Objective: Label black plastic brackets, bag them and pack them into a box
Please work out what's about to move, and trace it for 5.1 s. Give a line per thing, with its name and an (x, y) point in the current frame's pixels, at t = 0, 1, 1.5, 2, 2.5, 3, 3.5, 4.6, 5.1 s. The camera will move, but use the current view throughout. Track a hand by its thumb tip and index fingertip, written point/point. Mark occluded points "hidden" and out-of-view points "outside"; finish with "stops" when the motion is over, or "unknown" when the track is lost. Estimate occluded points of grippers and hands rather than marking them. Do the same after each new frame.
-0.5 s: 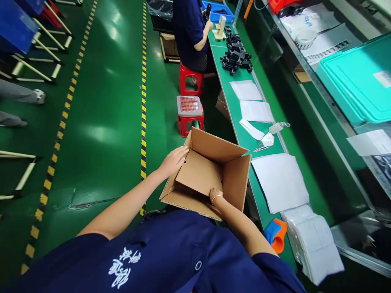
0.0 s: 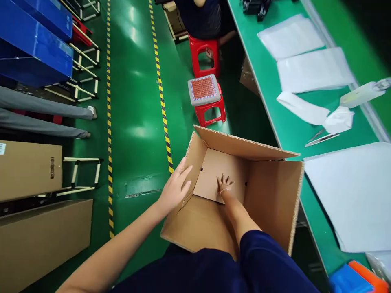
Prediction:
cardboard box: (232, 194) (241, 186) (229, 194) (213, 196) (228, 207) stops
white foam sheet: (351, 195) (351, 195) (351, 195) (351, 195) (365, 191) outside outside outside outside
left hand: (189, 180)/(194, 166) (186, 182)/(194, 170) (183, 178)/(182, 159) (181, 189)/(176, 169) (255, 209)/(250, 187) (337, 189)/(336, 193) (351, 182)/(347, 186) outside outside
right hand: (219, 195)/(217, 176) (230, 180)/(239, 170) (225, 175)/(228, 172) (320, 173)/(316, 170) (302, 174)/(304, 171) (338, 178)/(332, 177) (365, 184)/(356, 183) outside outside

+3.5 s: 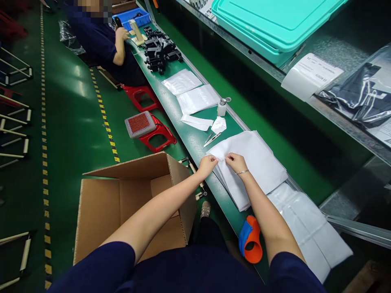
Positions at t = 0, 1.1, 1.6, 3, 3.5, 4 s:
white foam sheet: (247, 167) (246, 169) (246, 175) (128, 217) (156, 200) hidden
left hand: (217, 161)/(217, 164) (227, 160)/(229, 162) (229, 145)/(231, 152) (97, 229)/(95, 208) (97, 228)/(94, 210) (95, 230)/(92, 212)
right hand: (227, 159)/(225, 160) (236, 156)/(234, 157) (238, 162)/(234, 160) (141, 198)/(147, 194) (156, 193)/(158, 190) unknown

